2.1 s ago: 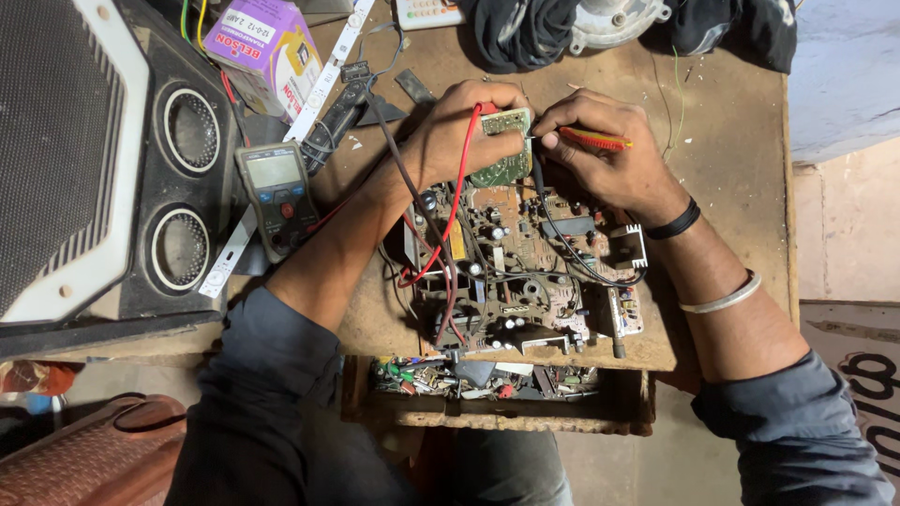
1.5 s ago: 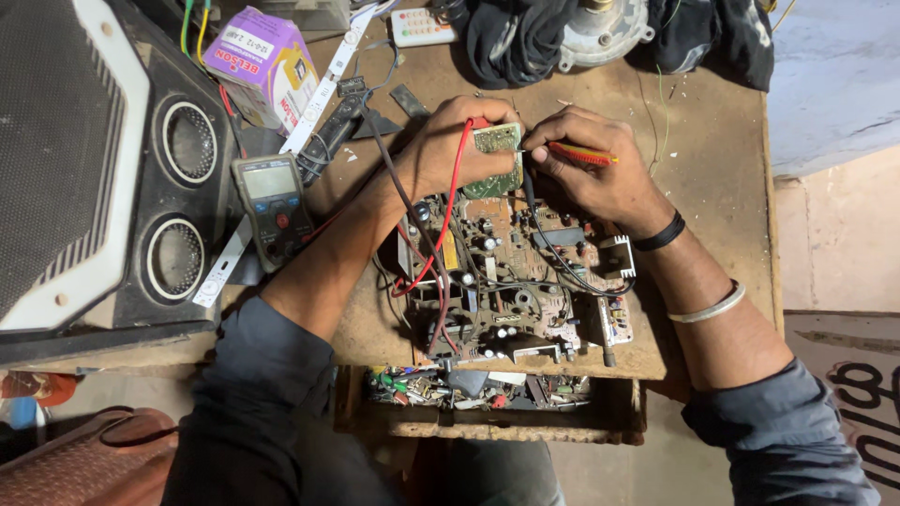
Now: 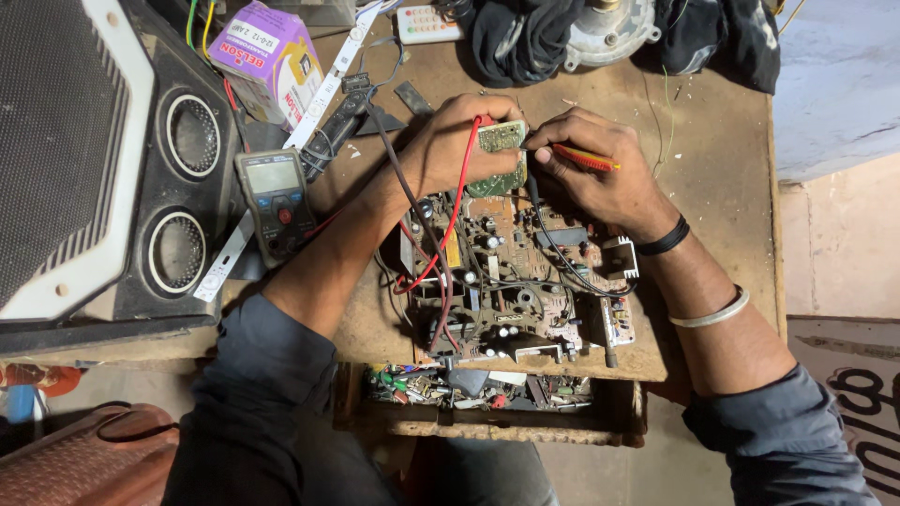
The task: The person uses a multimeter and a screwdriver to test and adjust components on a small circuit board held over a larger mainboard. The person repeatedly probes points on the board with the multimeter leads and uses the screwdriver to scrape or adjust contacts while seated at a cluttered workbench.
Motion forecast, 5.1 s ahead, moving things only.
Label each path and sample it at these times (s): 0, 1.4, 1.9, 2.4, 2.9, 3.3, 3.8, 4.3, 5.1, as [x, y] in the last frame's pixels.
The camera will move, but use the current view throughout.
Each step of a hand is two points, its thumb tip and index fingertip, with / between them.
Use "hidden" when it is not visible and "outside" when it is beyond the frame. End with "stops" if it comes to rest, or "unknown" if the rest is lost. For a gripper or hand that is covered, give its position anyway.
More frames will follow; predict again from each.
red and yellow screwdriver: [581, 157] [582, 156] [581, 158] [592, 156] [585, 168] [581, 173] [597, 145] [575, 154] [576, 151]
left hand: [514, 158]/[513, 139] [514, 159]/[513, 137] [515, 158]/[513, 140] [519, 160]/[520, 143] [514, 160]/[515, 145] [515, 162]/[519, 143] [513, 161]/[517, 145] [509, 151]/[513, 146] [504, 143]/[512, 132]
right hand: [537, 156]/[536, 143] [538, 157]/[538, 143] [537, 161]/[537, 143] [546, 149]/[545, 140] [546, 161]/[540, 146] [550, 164]/[537, 149] [547, 137]/[552, 129] [536, 148]/[535, 133] [556, 151]/[549, 131]

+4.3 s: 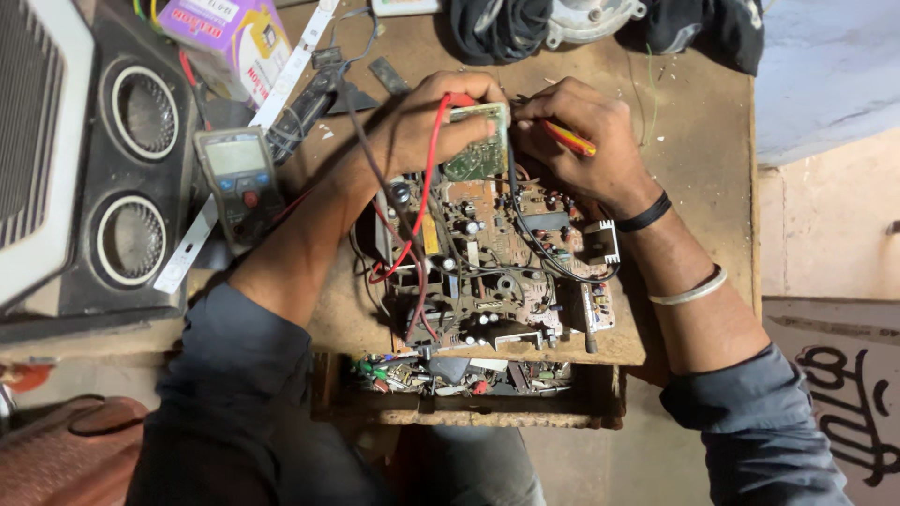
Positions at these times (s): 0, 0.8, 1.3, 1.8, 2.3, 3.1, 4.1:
left hand: [496, 132]/[500, 127] [491, 124]/[499, 112] [490, 130]/[498, 117] [488, 126]/[498, 107] [492, 105]/[499, 114] stops
right hand: [524, 130]/[523, 113] [545, 133]/[537, 112] [527, 133]/[523, 113] [529, 135]/[527, 118] [525, 127]/[529, 116] stops

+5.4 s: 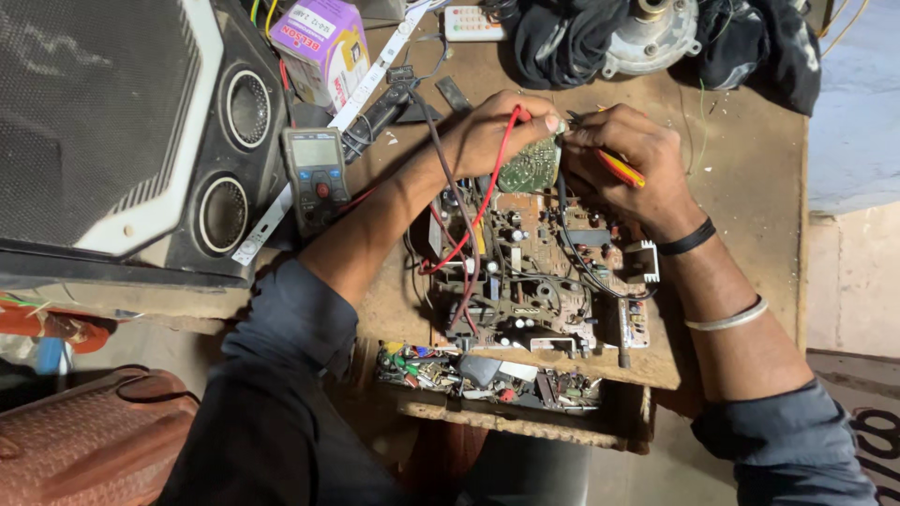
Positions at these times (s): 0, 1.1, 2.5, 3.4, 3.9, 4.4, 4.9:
left hand: [558, 123]/[561, 137] [553, 115]/[530, 133] [549, 114]/[526, 131] [556, 112]/[537, 125] [547, 121]/[539, 131] [540, 122]/[531, 124] [548, 122]/[545, 130]
right hand: [571, 159]/[575, 137] [565, 147]/[569, 134] [568, 148]/[568, 134] [566, 150]/[568, 138] [571, 141]/[572, 137] stops

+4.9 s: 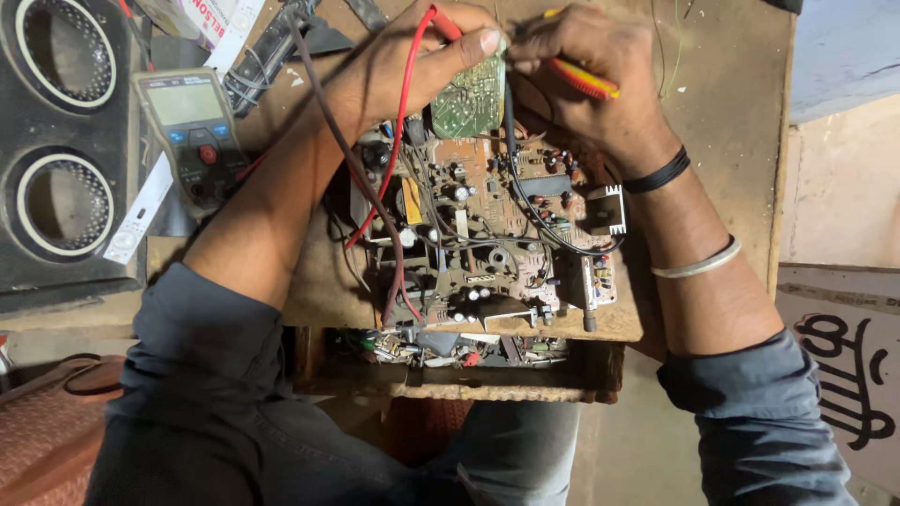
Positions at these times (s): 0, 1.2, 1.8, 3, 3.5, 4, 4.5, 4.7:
red and yellow screwdriver: [578, 77] outside [612, 21] [590, 73] [576, 81] [573, 84] [571, 87] [579, 83]
right hand: [527, 65]/[528, 59] outside [557, 47]/[557, 29] [563, 77]/[550, 56] [564, 70]/[550, 61] [551, 73]/[537, 65] [556, 71]/[542, 63] [557, 64]/[546, 58]

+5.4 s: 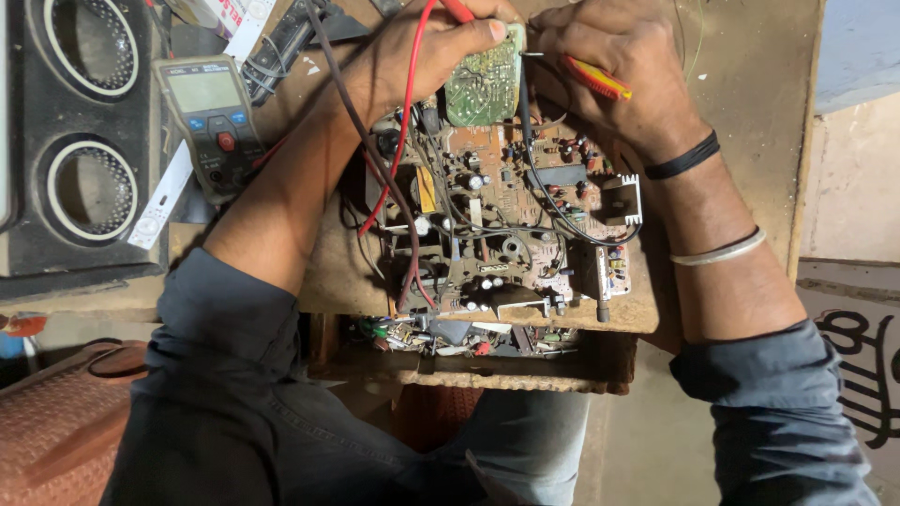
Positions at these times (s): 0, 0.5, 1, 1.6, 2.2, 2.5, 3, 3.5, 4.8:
red and yellow screwdriver: [592, 76] [589, 93] [590, 114] [588, 110] [626, 6] [607, 34] [574, 97] [599, 89] [593, 102]
left hand: [503, 32]/[512, 31] [504, 32]/[516, 33] [503, 32]/[514, 28] [503, 35]/[516, 32] [513, 24]/[508, 42] [510, 14]/[494, 39] [511, 10]/[480, 44] [510, 11]/[475, 44] [510, 18]/[481, 39]
right hand: [571, 67]/[555, 60] [566, 77]/[548, 62] [560, 87]/[547, 70] [562, 77]/[551, 65] [569, 45]/[591, 8] [568, 52]/[576, 35] [545, 88]/[534, 61] [561, 73]/[550, 58] [574, 89]/[555, 77]

